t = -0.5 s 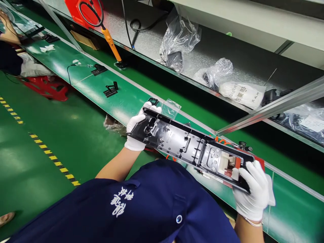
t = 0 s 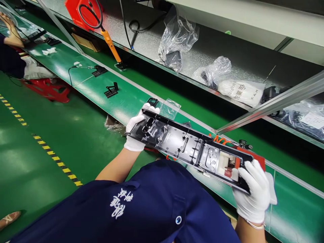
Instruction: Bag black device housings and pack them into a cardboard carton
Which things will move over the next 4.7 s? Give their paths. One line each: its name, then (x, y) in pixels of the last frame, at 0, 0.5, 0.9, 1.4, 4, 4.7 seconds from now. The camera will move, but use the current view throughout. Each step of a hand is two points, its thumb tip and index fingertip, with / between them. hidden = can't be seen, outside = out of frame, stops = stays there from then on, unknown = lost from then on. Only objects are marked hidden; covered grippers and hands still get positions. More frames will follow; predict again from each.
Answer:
long black device housing: (190, 146) (187, 150) (189, 149) (202, 143) (204, 147) (195, 148)
left hand: (144, 116)/(145, 107) (141, 115)/(143, 105) (145, 114)/(148, 104) (151, 103)/(161, 105) (159, 117)/(163, 119) unknown
right hand: (236, 175)/(237, 170) (235, 183)/(228, 178) (239, 183)/(234, 179) (233, 175)/(234, 169) (257, 159)/(245, 171) (225, 147)/(213, 148)

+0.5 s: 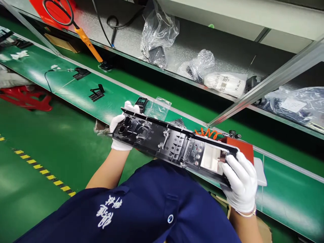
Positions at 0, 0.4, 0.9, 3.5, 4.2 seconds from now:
long black device housing: (175, 145) (176, 144) (190, 137) (193, 140) (182, 142)
left hand: (125, 115)/(125, 105) (129, 114)/(131, 103) (133, 101)/(145, 102) (147, 116)/(151, 117) unknown
right hand: (223, 171)/(215, 167) (227, 170)/(221, 167) (223, 164)/(223, 158) (243, 145)/(233, 158) (209, 137)/(199, 140)

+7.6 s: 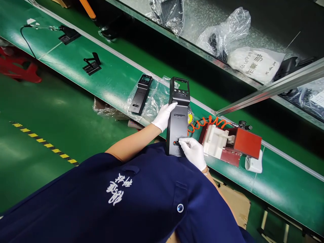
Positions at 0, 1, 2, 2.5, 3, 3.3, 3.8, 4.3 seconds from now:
long black device housing: (179, 118) (181, 114) (188, 117) (187, 117) (185, 118) (183, 117) (181, 116) (179, 116)
small black slider piece: (178, 141) (191, 143) (182, 144) (181, 144) (182, 142) (190, 144) (179, 142) (180, 142)
left hand: (177, 103)/(177, 104) (178, 100)/(179, 101) (187, 103)/(188, 104) (186, 105)/(187, 107) (184, 104)/(183, 106) (181, 103)/(181, 106) (179, 102)/(180, 104) (178, 102)/(178, 104)
right hand: (180, 141)/(179, 141) (193, 146)/(189, 145) (181, 148)/(181, 145) (181, 148)/(180, 148) (188, 147)/(183, 141) (192, 143)/(190, 145) (183, 140)/(185, 145) (182, 139)/(186, 148)

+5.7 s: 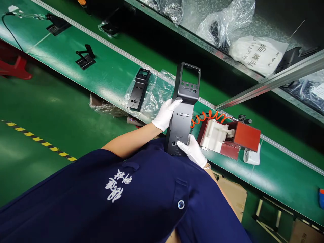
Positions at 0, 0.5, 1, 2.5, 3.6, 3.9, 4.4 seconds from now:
long black device housing: (183, 112) (174, 104) (171, 82) (220, 149) (239, 192) (226, 182) (217, 174)
small black slider piece: (177, 144) (184, 130) (190, 119) (270, 164) (270, 174) (242, 160) (223, 154)
left hand: (181, 99)/(181, 101) (167, 89)/(168, 90) (161, 74)/(163, 76) (202, 131)/(202, 135) (236, 210)/(227, 193) (227, 195)/(214, 185) (217, 190)/(209, 183)
right hand: (176, 142)/(182, 137) (188, 139)/(194, 129) (183, 124)/(193, 117) (272, 172)/(262, 153) unknown

